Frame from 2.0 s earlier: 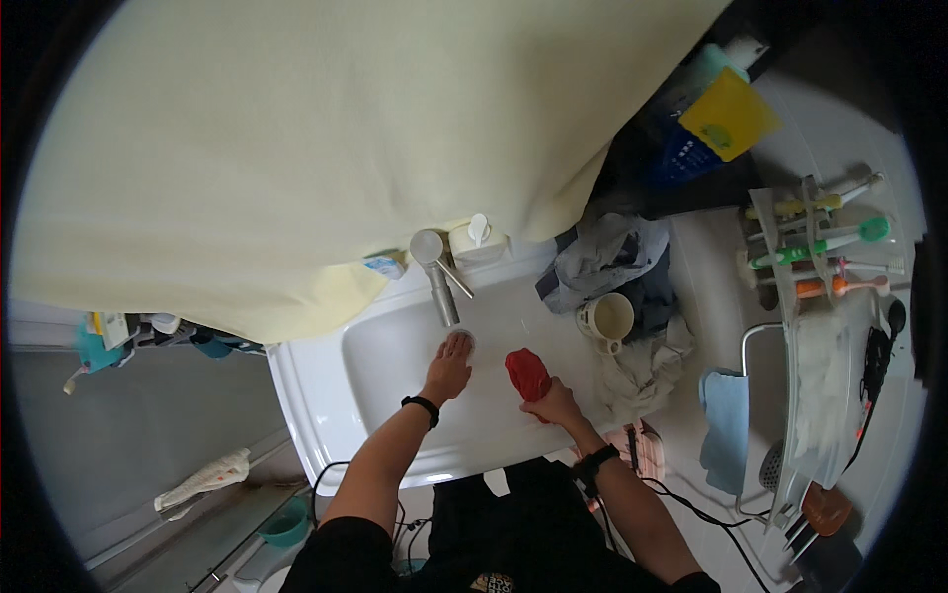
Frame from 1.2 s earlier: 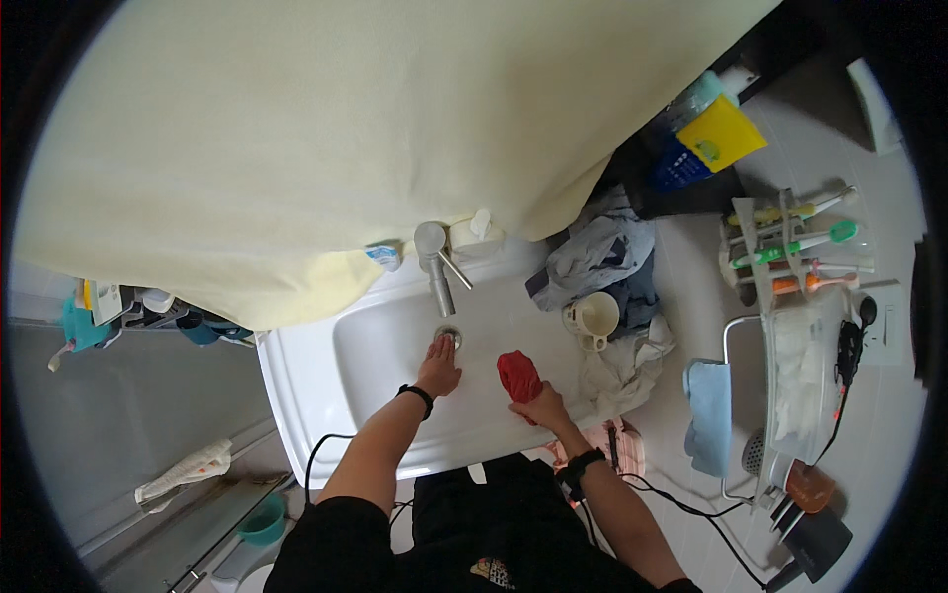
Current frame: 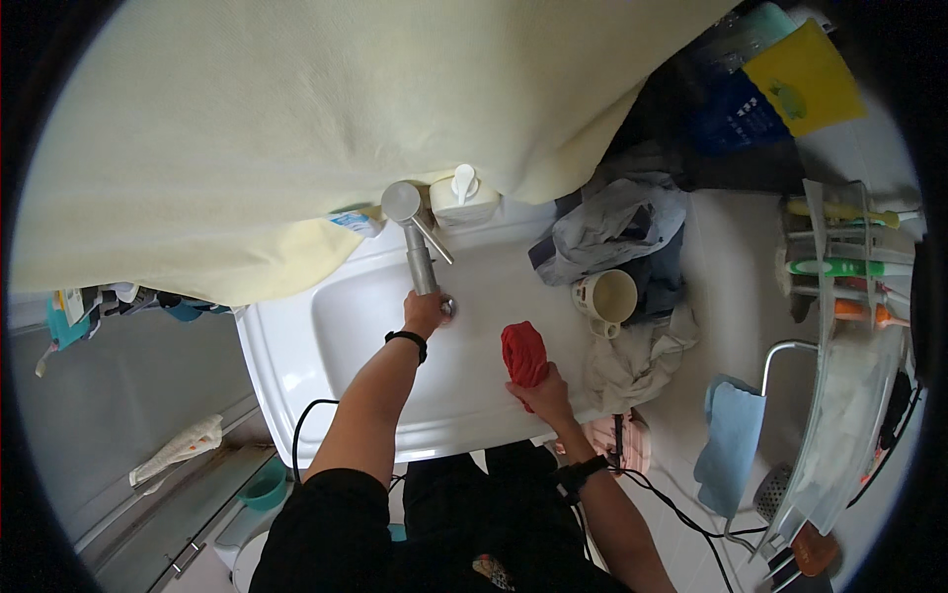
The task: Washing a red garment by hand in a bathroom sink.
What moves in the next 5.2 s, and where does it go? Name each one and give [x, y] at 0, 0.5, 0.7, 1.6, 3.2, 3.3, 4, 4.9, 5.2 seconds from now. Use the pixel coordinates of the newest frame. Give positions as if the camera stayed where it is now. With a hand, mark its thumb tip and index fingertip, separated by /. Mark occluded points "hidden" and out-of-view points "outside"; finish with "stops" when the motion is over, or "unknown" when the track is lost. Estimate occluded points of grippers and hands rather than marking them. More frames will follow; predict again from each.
red garment: [523, 354] [503, 358] [509, 358] [489, 327] [488, 365] [502, 373] [418, 388] [364, 537] [373, 457]
left hand: [449, 316]/[437, 304] [442, 320]/[440, 310] [445, 313]/[431, 312] [421, 235]/[437, 250] [475, 353]/[471, 318] [474, 361]/[468, 336] [361, 384]/[371, 348] [122, 463]/[71, 453] [246, 473]/[213, 434]
right hand: [507, 385]/[533, 371] [497, 395]/[526, 371] [501, 393]/[529, 369] [479, 361]/[498, 345] [510, 375]/[525, 370] [543, 372]/[558, 362] [524, 379]/[540, 398] [576, 487]/[633, 381] [527, 415]/[582, 365]

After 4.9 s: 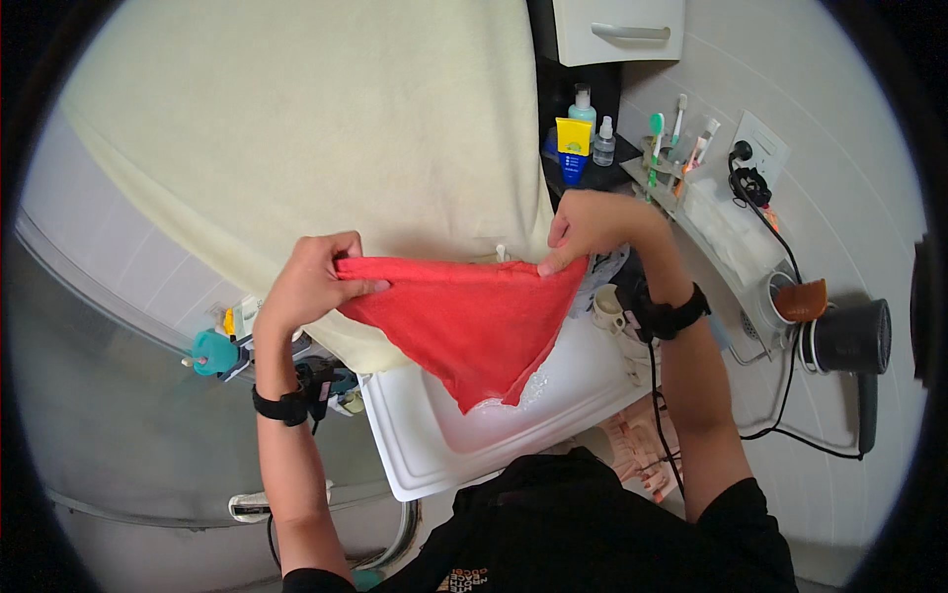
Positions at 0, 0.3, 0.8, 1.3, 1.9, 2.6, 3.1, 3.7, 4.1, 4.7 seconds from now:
red garment: [477, 320] [478, 327] [459, 263] [504, 375] [461, 266] [457, 229] [508, 376] [485, 280] [485, 316] [459, 284]
left hand: [377, 283]/[345, 274] [410, 351]/[391, 341] [345, 265]/[322, 270] [451, 421]/[440, 412] [340, 293]/[315, 285] [294, 233]/[277, 227] [436, 425]/[422, 409] [336, 312]/[308, 301] [365, 338]/[336, 339] [320, 338]/[295, 334]
right hand: [548, 274]/[565, 255] [538, 291]/[557, 274] [526, 159]/[536, 149] [565, 346]/[571, 337] [563, 198]/[573, 185] [542, 108]/[547, 101] [584, 329]/[585, 318] [572, 202]/[573, 192] [569, 232]/[572, 227] [565, 201]/[566, 194]

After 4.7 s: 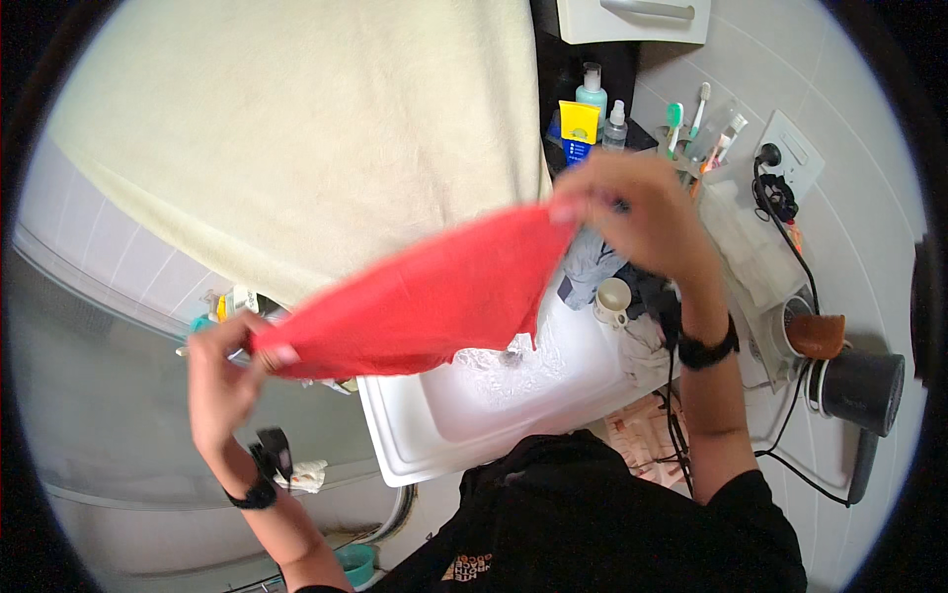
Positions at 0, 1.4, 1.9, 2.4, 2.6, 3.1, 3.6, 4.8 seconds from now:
red garment: [437, 299] [496, 357] [500, 370] [457, 281] [475, 288] [505, 369] stops
left hand: [295, 347]/[271, 343] [466, 424]/[463, 414] [481, 435]/[481, 428] [332, 296]/[337, 286] [331, 324]/[335, 313] [458, 377]/[460, 374] [506, 376]/[494, 348] [515, 381]/[500, 347]
right hand: [564, 209]/[566, 198] [499, 274]/[506, 283] [520, 306]/[525, 314] [525, 228]/[532, 197] [538, 254]/[547, 219] [541, 344]/[544, 328] [520, 365]/[517, 332] [516, 363]/[524, 335]

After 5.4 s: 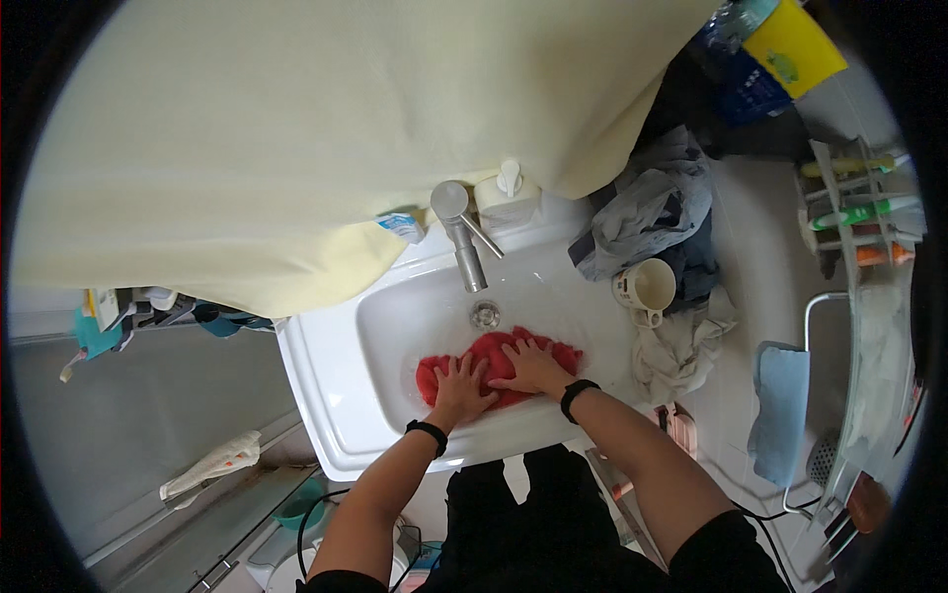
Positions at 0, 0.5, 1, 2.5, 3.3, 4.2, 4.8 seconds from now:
red garment: [495, 365] [498, 386] [500, 390] [477, 376] hidden hidden [474, 366]
left hand: [495, 397]/[480, 357] [499, 395]/[477, 376] [495, 394]/[480, 398] [437, 367]/[434, 350] unknown
right hand: [492, 387]/[506, 345] [495, 391]/[512, 365] [496, 387]/[518, 387] [523, 359]/[526, 348] unknown

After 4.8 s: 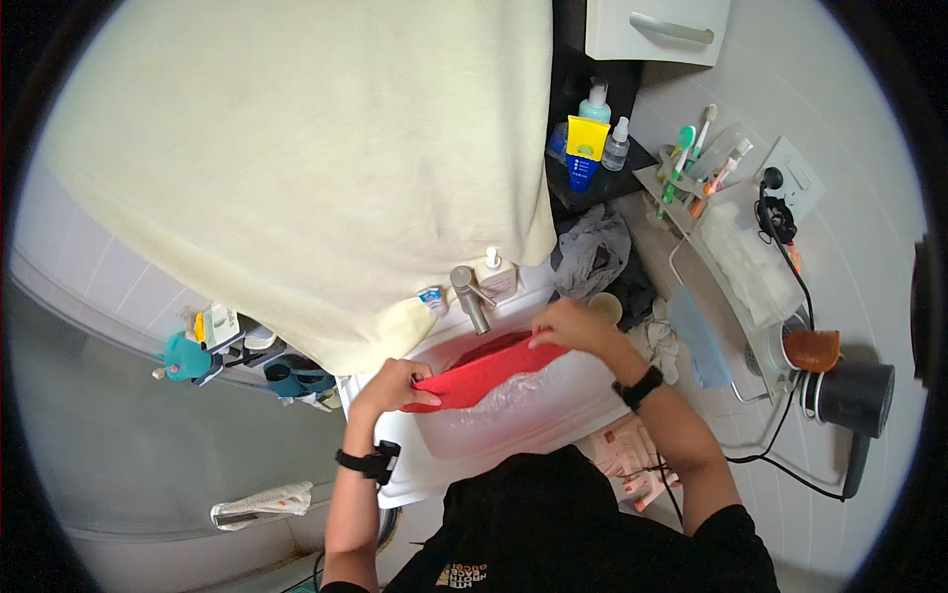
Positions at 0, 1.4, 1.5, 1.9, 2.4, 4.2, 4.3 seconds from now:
red garment: [483, 371] [510, 420] [510, 422] [512, 424] stops
left hand: [437, 403]/[424, 385] [519, 440]/[498, 418] [519, 440]/[497, 420] [517, 431]/[497, 423] [515, 437]/[495, 423] [514, 444]/[502, 436] [513, 444]/[502, 438]
right hand: [533, 347]/[540, 333] [505, 424]/[515, 406] [507, 426]/[515, 409] [507, 422]/[518, 412] [510, 429]/[520, 416] [503, 434]/[518, 424] [503, 435]/[517, 426]

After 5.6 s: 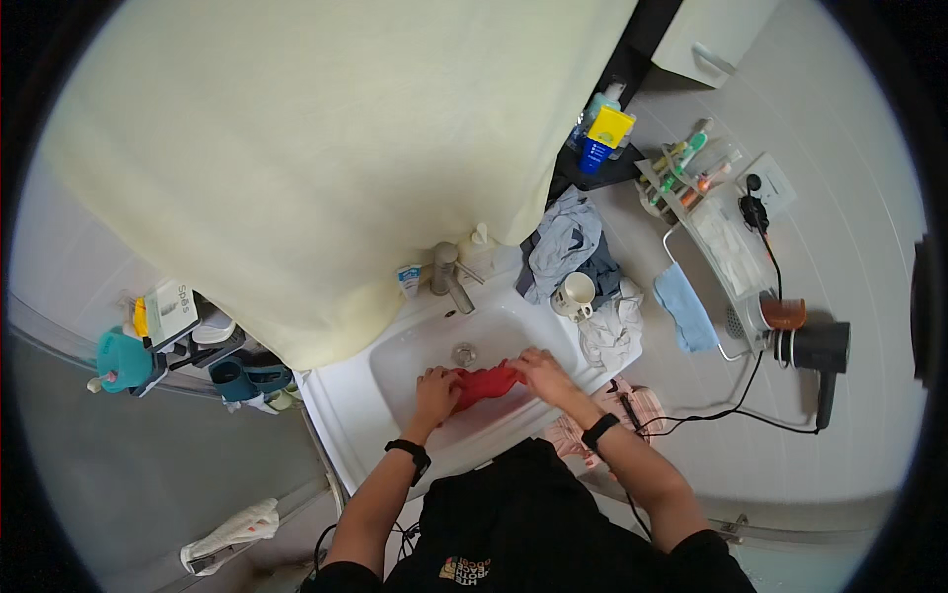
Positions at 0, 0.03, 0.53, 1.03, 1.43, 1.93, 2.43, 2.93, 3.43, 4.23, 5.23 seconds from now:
red garment: [483, 384] [485, 382] [527, 270] [487, 361] [492, 356] [457, 373] [476, 397] [482, 408] [486, 412] [475, 397] [455, 321]
left hand: [457, 388]/[455, 377] [455, 383]/[454, 373] [381, 180]/[384, 171] [422, 380]/[425, 377] [424, 368]/[419, 371] [446, 369]/[438, 346] [485, 417]/[461, 396] [491, 416]/[468, 413] [489, 417]/[471, 429] [464, 431]/[449, 403] [480, 361]/[472, 318]
right hand: [526, 372]/[511, 362] [528, 368]/[512, 357] [647, 163]/[628, 143] [544, 330]/[529, 331] [539, 316]/[520, 317] [469, 367]/[465, 342] [481, 403]/[485, 376] [481, 415]/[493, 392] [483, 411]/[498, 408] [513, 407]/[495, 385] [487, 327]/[478, 296]

